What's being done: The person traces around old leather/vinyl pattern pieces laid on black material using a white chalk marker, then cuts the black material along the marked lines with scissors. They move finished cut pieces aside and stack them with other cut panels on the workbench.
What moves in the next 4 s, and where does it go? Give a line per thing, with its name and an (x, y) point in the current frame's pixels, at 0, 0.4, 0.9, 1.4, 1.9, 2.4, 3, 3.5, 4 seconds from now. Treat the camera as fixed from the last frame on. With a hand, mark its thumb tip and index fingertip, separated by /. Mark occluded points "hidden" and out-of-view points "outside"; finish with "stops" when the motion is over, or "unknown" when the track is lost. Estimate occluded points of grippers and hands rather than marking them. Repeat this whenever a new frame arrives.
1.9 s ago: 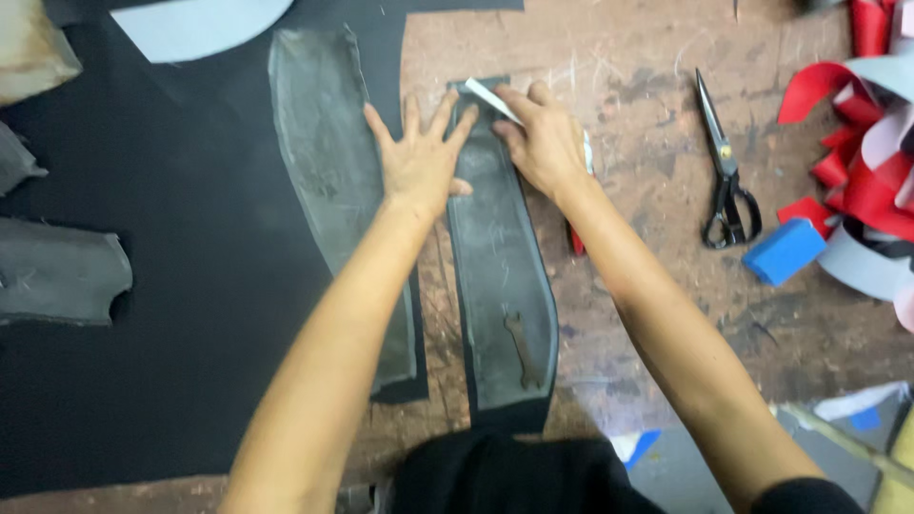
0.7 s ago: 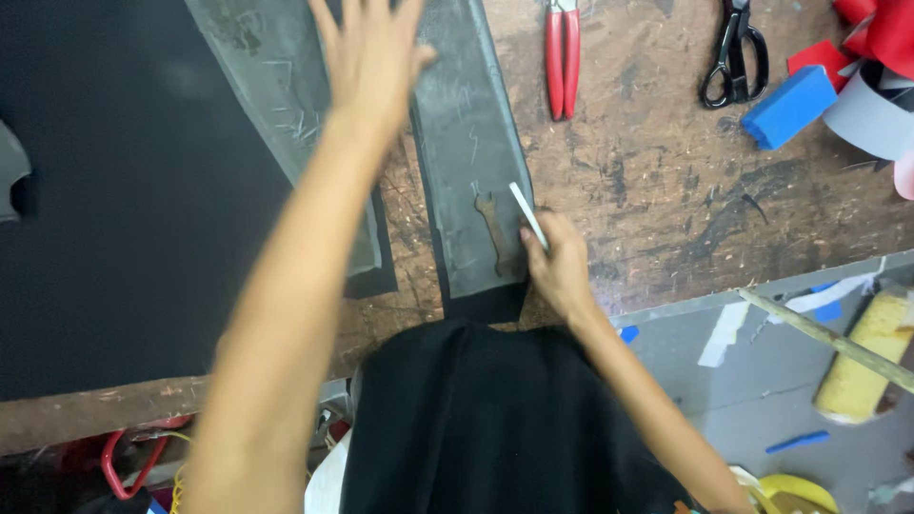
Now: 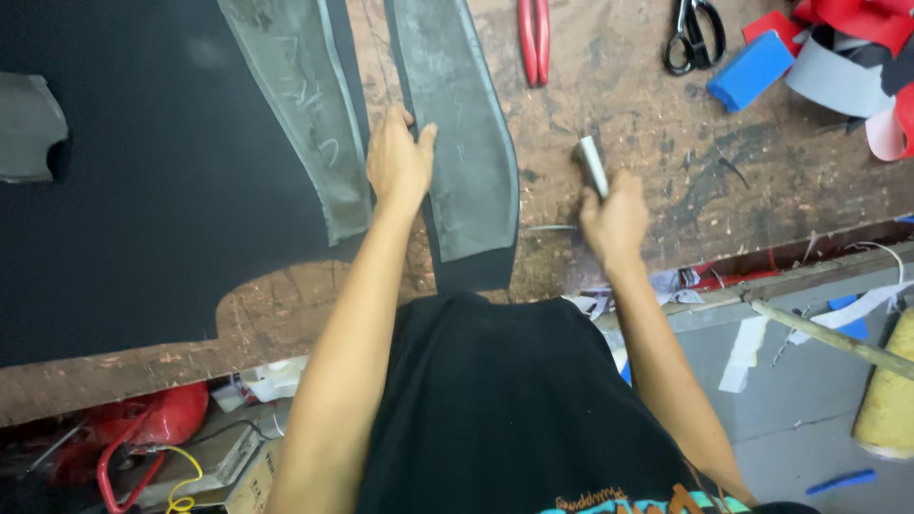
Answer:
white chalk marker: (596, 171) (573, 169) (499, 174) (545, 176) (539, 235) (519, 263) (519, 264) (539, 253) (524, 291)
small metal wrench: (584, 168) (592, 164) (604, 177) stops
long grey leather pattern piece: (460, 114) (432, 88) (383, 76) (379, 104) stops
left hand: (427, 131)/(407, 122) (393, 105)/(379, 105) (389, 156)/(378, 117) (455, 178)/(440, 107) (473, 255)/(473, 171) (466, 276)/(474, 181) (466, 274)/(474, 180) (466, 275)/(472, 181) (462, 292)/(475, 218)
right hand: (584, 188)/(605, 185) (569, 188)/(576, 180) (509, 194)/(502, 170) (529, 189)/(504, 199) (516, 222)/(496, 231) (493, 260)/(486, 252) (493, 258)/(486, 250) (509, 247)/(504, 238) (501, 276)/(487, 272)

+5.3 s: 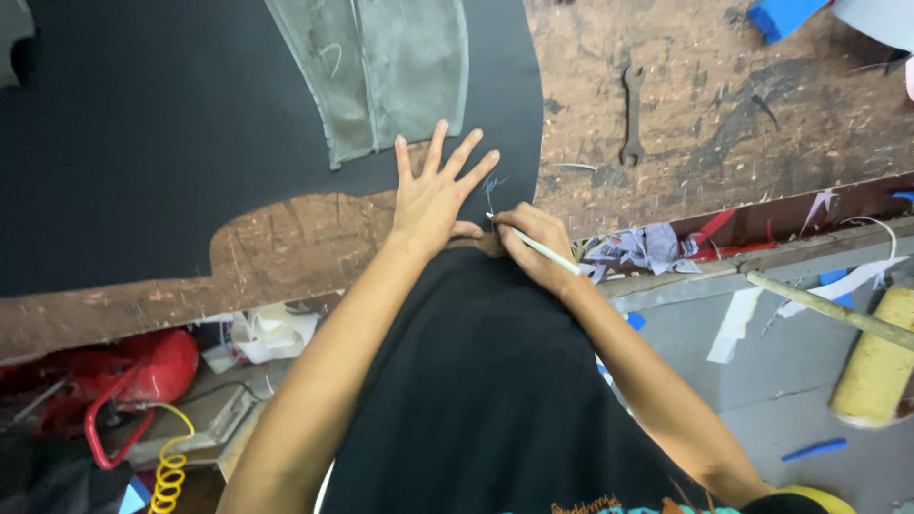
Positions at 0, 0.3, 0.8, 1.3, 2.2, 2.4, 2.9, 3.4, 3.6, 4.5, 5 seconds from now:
white chalk marker: (534, 244) (550, 244) (654, 205) (578, 114) outside outside (546, 14) (543, 39) (512, 84) (534, 75) (610, 163)
long grey leather pattern piece: (413, 40) (413, 40) (413, 40) (413, 40) (413, 40) (413, 40) (413, 40) (413, 40) outside (398, 78) (464, 104)
cut black vinyl panel: (503, 71) (503, 71) (503, 71) (503, 71) (476, 3) (468, 9) (491, 65) outside outside stops
left hand: (474, 240)/(496, 153) (475, 241)/(496, 154) (426, 151)/(431, 98) (346, 52)/outside outside (373, 29)/outside (487, 58)/(483, 32) outside outside (311, 72)/(280, 55) (363, 52)/(308, 15)
right hand: (509, 228)/(502, 221) (524, 226)/(519, 217) (627, 183)/(601, 172) (569, 117)/(565, 102) (514, 46)/outside (504, 46)/outside (537, 37)/(540, 14) (534, 61)/(522, 68) (509, 97)/(505, 108) (497, 127)/(514, 86) (585, 183)/(588, 181)

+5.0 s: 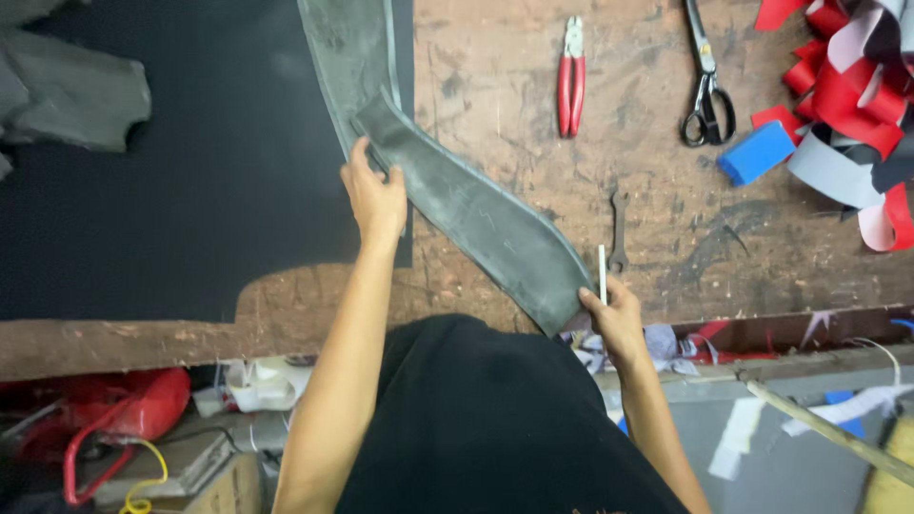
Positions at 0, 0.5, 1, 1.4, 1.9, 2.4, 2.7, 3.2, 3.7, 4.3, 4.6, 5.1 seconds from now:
white chalk marker: (603, 277) (591, 228) (452, 199) (300, 186) (281, 186) (283, 194) (274, 208) (265, 229) (265, 209) (317, 194) (523, 21) (620, 5)
long grey leather pattern piece: (478, 217) (525, 209) (394, 224) (285, 211) outside outside outside outside outside (303, 234) (446, 72) hidden
left hand: (400, 169)/(361, 139) (509, 220)/(501, 215) (375, 237)/(376, 218) (226, 229)/(198, 188) outside outside outside unknown
right hand: (580, 292)/(583, 290) (568, 243)/(570, 210) (427, 218)/(425, 180) (277, 204)/(284, 192) (271, 197)/(281, 169) (273, 203)/(288, 182) (276, 221)/(280, 198) (274, 243)/(276, 212) (268, 224)/(271, 200) (283, 225)/(294, 195) (498, 55)/(537, 24) (591, 18)/outside

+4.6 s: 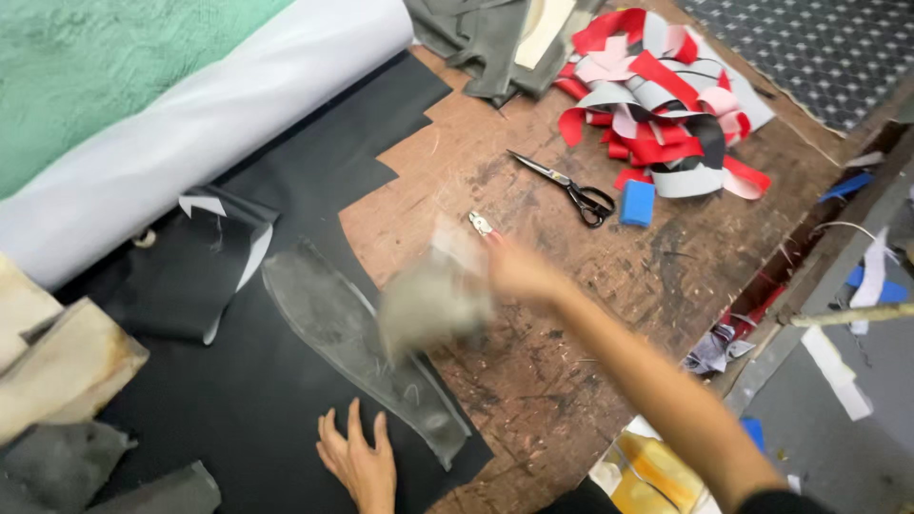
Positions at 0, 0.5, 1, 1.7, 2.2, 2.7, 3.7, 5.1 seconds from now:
white chalk marker: (460, 247) (501, 196) (447, 370) (446, 383) (445, 387) (537, 327) (361, 274) (455, 407)
small metal wrench: (608, 308) (608, 308) (608, 308) (608, 308) (608, 308) (608, 308) (344, 284) hidden
grey leather pattern piece with chalk lettering: (357, 350) (357, 350) (376, 347) stops
left hand: (381, 416)/(352, 401) (390, 408)/(351, 394) (414, 398)/(363, 369) (414, 404)/(366, 370) (416, 404)/(367, 370) (420, 411)/(366, 371) (418, 410)/(365, 370) (449, 441)/(406, 400)
right hand: (459, 276)/(468, 242) (489, 212)/(484, 201) (457, 402)/(437, 361) (459, 420)/(435, 373) (459, 423)/(434, 375) (533, 344)/(534, 324) (359, 291)/(361, 284) (466, 439)/(441, 393)

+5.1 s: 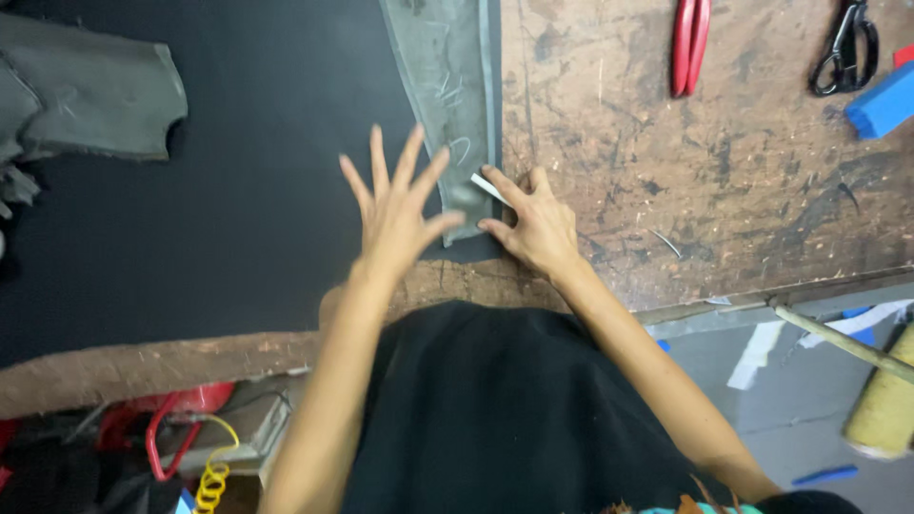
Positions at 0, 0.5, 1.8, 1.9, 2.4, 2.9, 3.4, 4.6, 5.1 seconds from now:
white chalk marker: (491, 190) (492, 187) (496, 207) (530, 188) (781, 69) (676, 34) (492, 160) (499, 201) (513, 205)
red-handled pliers: (690, 36) (690, 36) (690, 36) (690, 36) (690, 36) (682, 31) (472, 150) (465, 163) (465, 163)
left hand: (463, 219)/(443, 147) (460, 243)/(443, 163) (459, 241)/(477, 210) (461, 239)/(479, 209) (459, 241)/(477, 210) (459, 239)/(479, 210) (459, 237)/(461, 199) (452, 247)/(456, 200) (446, 245)/(439, 197)
right hand: (482, 228)/(486, 166) (481, 230)/(490, 162) (504, 224)/(515, 186) (532, 202)/(539, 175) (760, 75)/(774, 67) (657, 56)/(689, 41) (469, 192)/(494, 164) (485, 233)/(498, 190) (498, 231)/(509, 189)

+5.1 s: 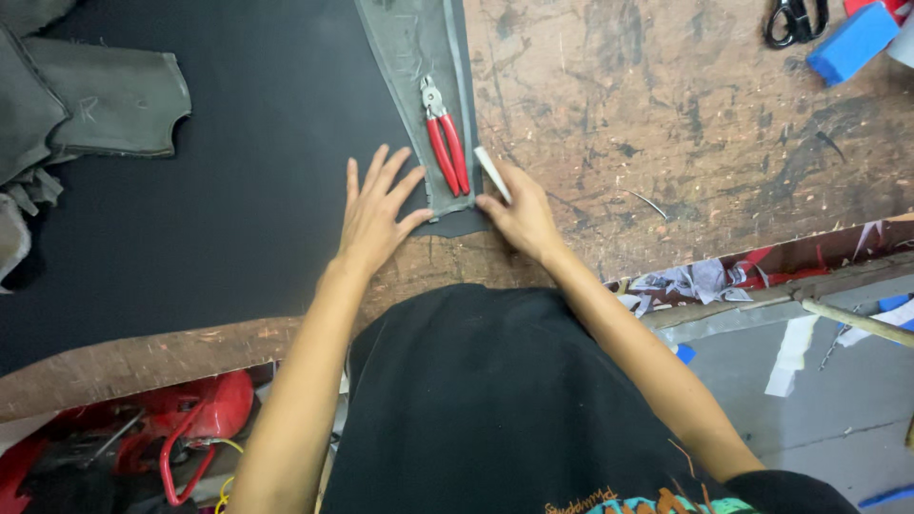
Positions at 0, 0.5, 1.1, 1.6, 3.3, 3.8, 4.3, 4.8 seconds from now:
white chalk marker: (493, 174) (496, 163) (465, 140) (452, 144) (635, 139) stops
black-handled tailor scissors: (794, 17) (794, 17) (794, 17) (794, 17) outside outside (594, 188) (559, 187)
left hand: (430, 217)/(420, 170) (422, 209)/(428, 189) (436, 214)/(437, 184) (435, 219)/(436, 184) (420, 210)/(416, 194) (440, 210)/(435, 171) stops
right hand: (481, 201)/(487, 159) (487, 186)/(488, 168) (455, 180)/(461, 128) (444, 181)/(461, 126) outside outside (681, 191)/(646, 189) (637, 200)/(607, 191)

